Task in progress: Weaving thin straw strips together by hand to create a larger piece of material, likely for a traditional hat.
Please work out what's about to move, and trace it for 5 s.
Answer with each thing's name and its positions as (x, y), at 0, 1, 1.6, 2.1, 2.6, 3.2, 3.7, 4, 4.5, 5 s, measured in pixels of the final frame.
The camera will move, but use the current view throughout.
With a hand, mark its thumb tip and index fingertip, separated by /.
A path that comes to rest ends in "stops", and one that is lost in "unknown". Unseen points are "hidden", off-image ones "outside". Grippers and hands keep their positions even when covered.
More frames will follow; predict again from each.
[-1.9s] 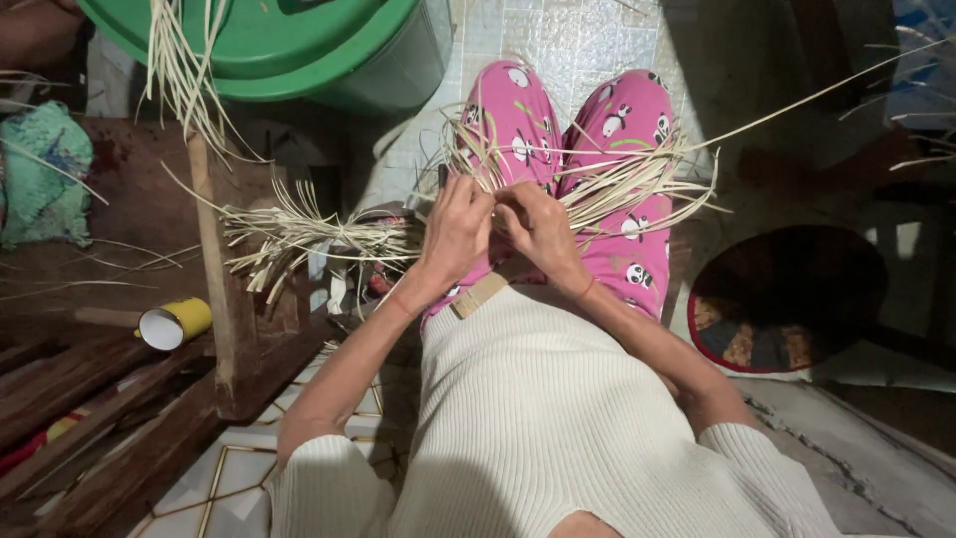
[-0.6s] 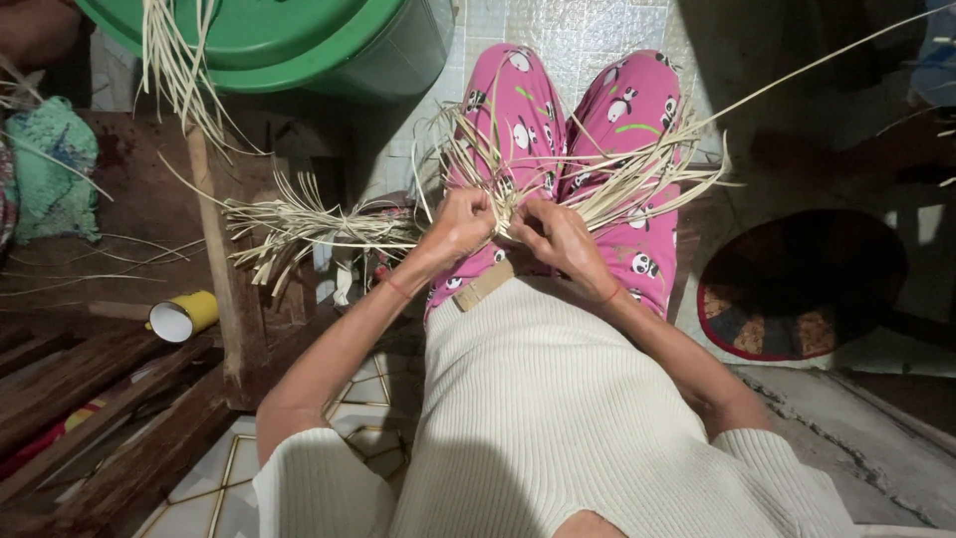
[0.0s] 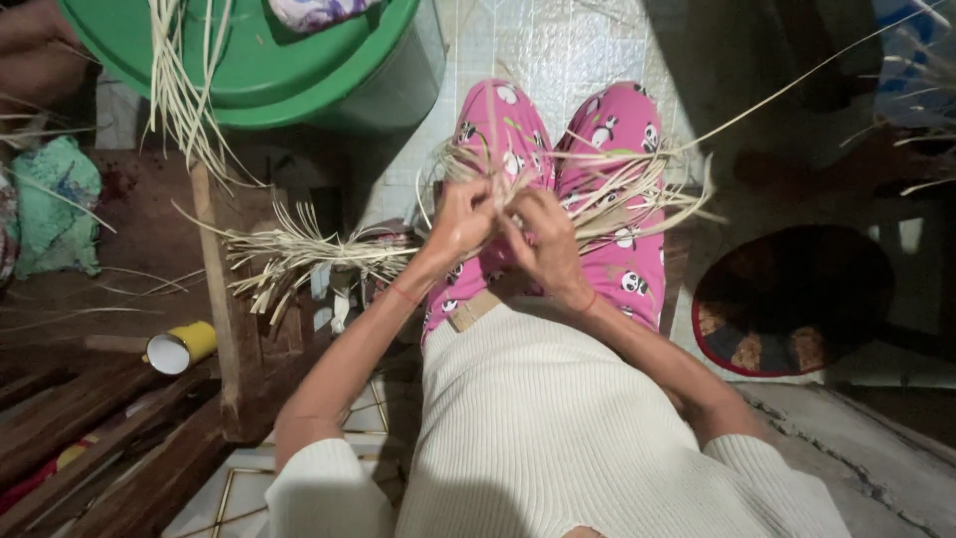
partly woven straw piece: (508, 194) (498, 198) (497, 198) (495, 198) (490, 202) (501, 207) (507, 201) (496, 202) (501, 217) (494, 214)
left hand: (501, 204)/(505, 210) (483, 204)/(487, 207) (486, 207)/(491, 206) (493, 214)/(491, 215) (487, 212)/(489, 211) (494, 211)/(487, 220) (491, 209)/(485, 222) (493, 217)/(491, 217) (495, 210)/(483, 216) (481, 208)/(478, 216)
right hand: (504, 220)/(507, 217) (513, 213)/(515, 209) (506, 213)/(510, 212) (498, 205)/(502, 212) (494, 208)/(496, 195) (595, 178)/(591, 181) (612, 144)/(605, 126) (502, 219)/(497, 202) (664, 140)/(646, 163) (502, 206)/(496, 192)

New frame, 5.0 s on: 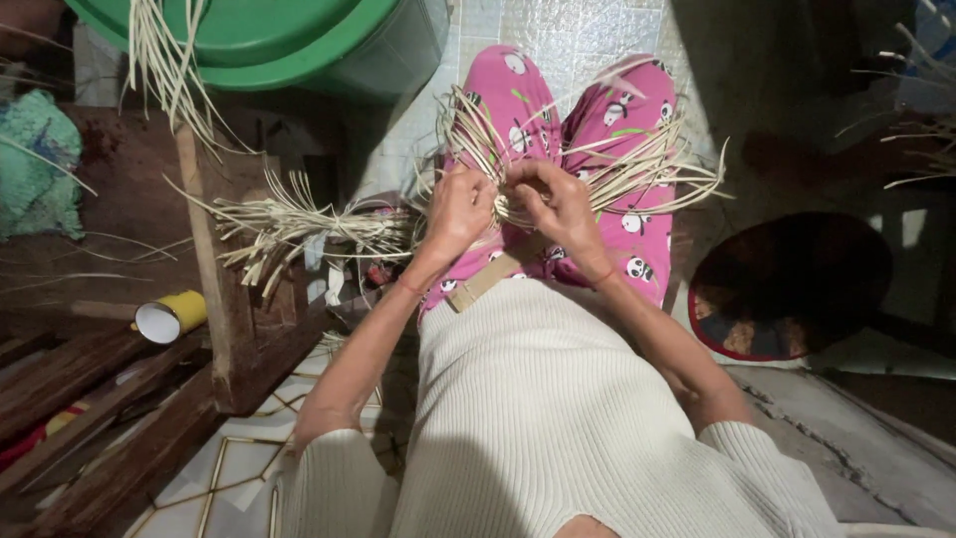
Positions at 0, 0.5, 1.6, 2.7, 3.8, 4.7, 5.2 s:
partly woven straw piece: (505, 197) (504, 189) (503, 203) (517, 195) (529, 182) (518, 215) (502, 187)
left hand: (491, 190)/(487, 198) (494, 198)/(496, 193) (491, 205)/(494, 209) (501, 209)/(501, 205) (509, 215)/(505, 212) (499, 203)/(495, 212) (503, 202)/(504, 191)
right hand: (515, 190)/(509, 175) (499, 192)/(503, 179) (514, 225)/(513, 215) (517, 214)/(525, 216) (526, 213)/(537, 185) (774, 62)/(852, 31) (506, 196)/(503, 175)

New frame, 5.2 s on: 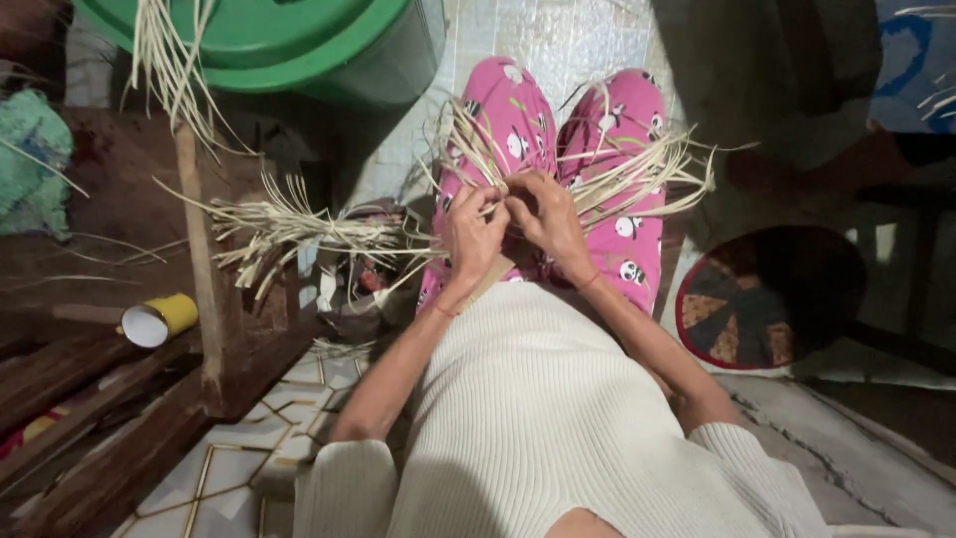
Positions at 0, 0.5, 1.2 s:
partly woven straw piece: (505, 194) (507, 199) (550, 223)
left hand: (505, 209)/(506, 198) (499, 206)/(503, 203) (520, 216)/(511, 217)
right hand: (509, 203)/(506, 183) (501, 203)/(508, 189) (671, 117)/(650, 134)

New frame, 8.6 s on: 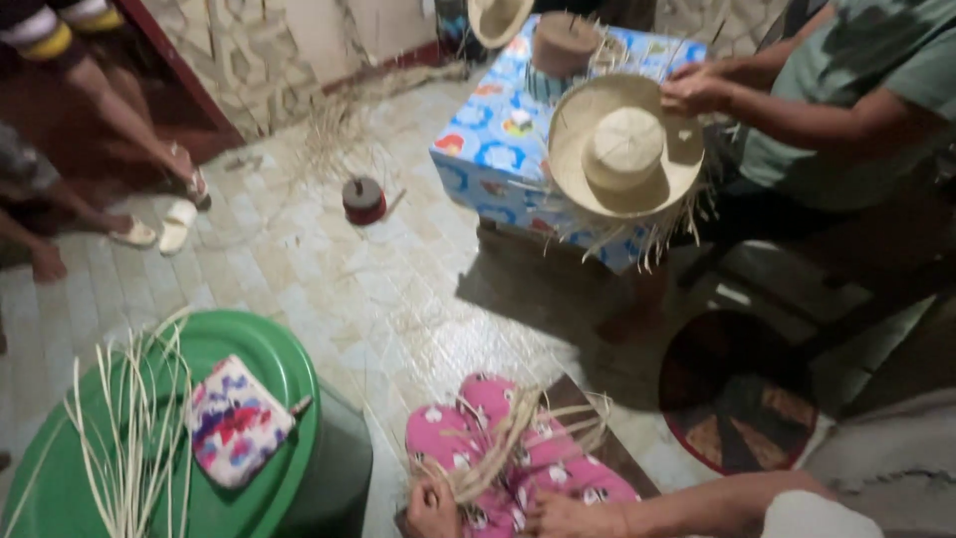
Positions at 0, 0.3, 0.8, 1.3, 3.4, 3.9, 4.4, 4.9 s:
partly woven straw piece: (466, 481) (448, 439) (445, 449) (448, 476) hidden hidden (480, 518) (464, 471)
left hand: (432, 476)/(438, 495) (440, 456)/(437, 456) (433, 494)/(434, 498) (445, 481)/(443, 483) unknown
right hand: outside/(530, 531) (466, 494)/(452, 458) (464, 481)/(465, 478) (474, 495)/(469, 477) (499, 379)/(504, 377) (487, 377)/(485, 379) (479, 381)/(477, 383) (495, 506)/(487, 501)

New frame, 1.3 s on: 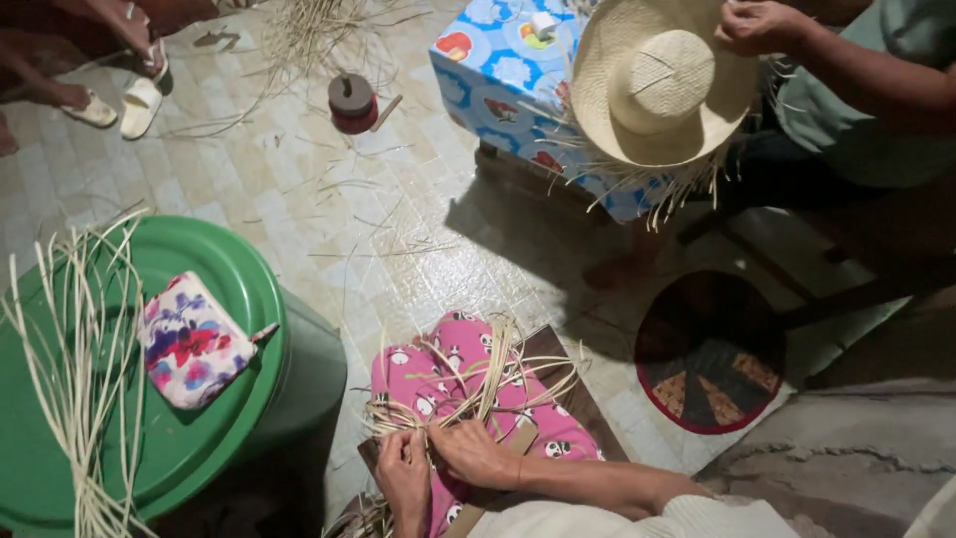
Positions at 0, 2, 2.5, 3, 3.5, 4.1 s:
partly woven straw piece: (421, 427) hidden hidden (450, 461) (431, 427) (440, 402)
flat wooden stick: (499, 472) (499, 472) (499, 472) (499, 472) (499, 472) outside
right hand: (446, 453)/(442, 436) (483, 342)/(488, 339) (470, 338)/(468, 339) (462, 341)/(460, 342) (467, 471)/(459, 465) (488, 498)/(472, 490)

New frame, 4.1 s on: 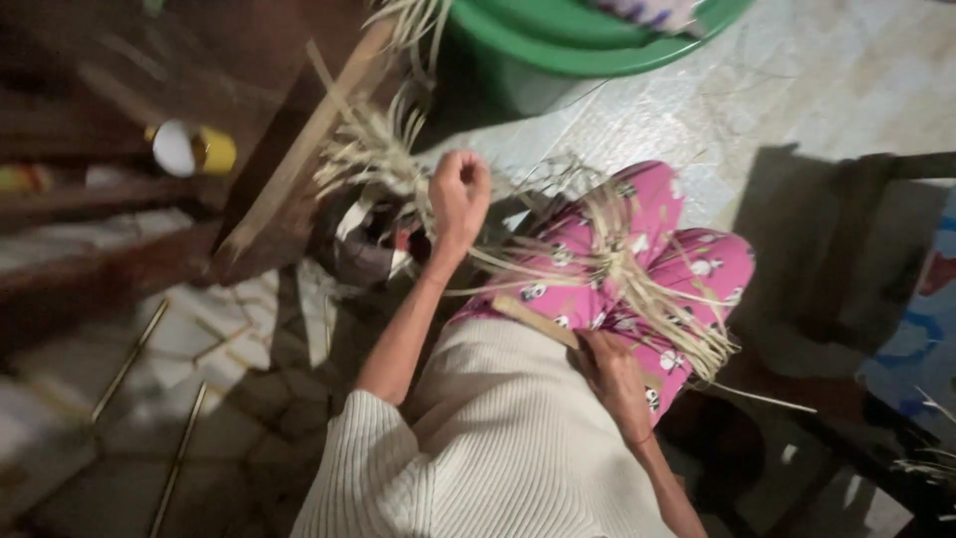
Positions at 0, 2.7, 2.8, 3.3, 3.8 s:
flat wooden stick: (565, 335) (766, 317) (757, 310) (710, 249) (580, 193)
left hand: (482, 168)/(482, 167) (373, 118)/(377, 112) (380, 119)/(385, 113) (391, 141)/(392, 140) (399, 142)/(400, 144)
right hand: (575, 354)/(574, 334) (886, 354)/(864, 348) (872, 342)/(848, 337) (680, 256)/(677, 261) (534, 205)/(529, 213)

